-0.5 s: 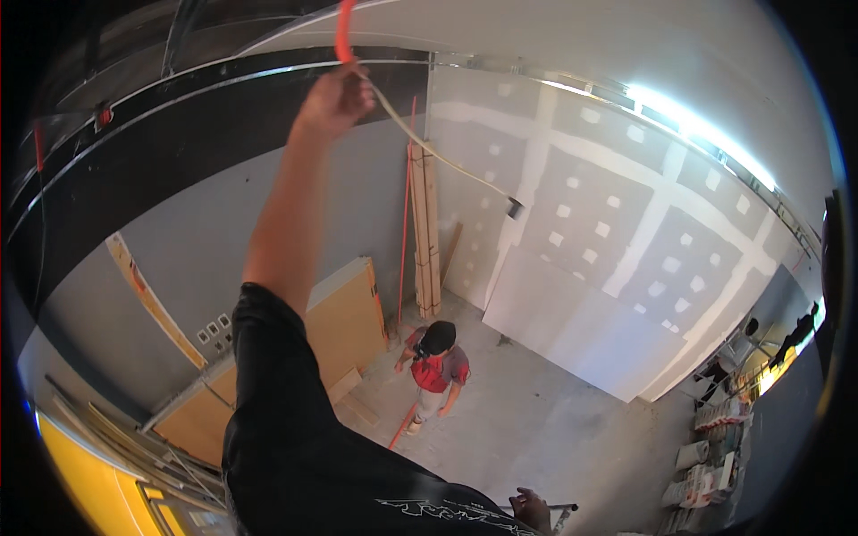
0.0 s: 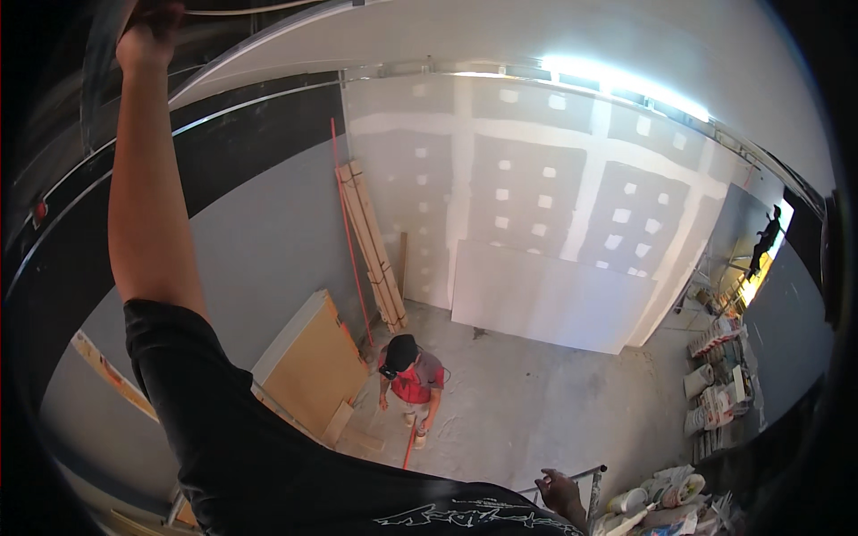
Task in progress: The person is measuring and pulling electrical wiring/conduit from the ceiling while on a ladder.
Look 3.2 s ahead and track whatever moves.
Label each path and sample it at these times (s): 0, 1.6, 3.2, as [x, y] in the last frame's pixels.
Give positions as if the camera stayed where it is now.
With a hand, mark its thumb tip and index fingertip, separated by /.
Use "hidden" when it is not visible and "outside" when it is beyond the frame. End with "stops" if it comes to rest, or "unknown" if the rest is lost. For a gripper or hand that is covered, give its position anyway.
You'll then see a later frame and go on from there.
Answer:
orange flexible conduit with pale cable: [177, 12] outside hidden
left hand: [136, 9]/outside outside [432, 447]/[428, 439]
right hand: [536, 483]/[543, 472] [543, 491]/[551, 481] [593, 489]/[592, 479]

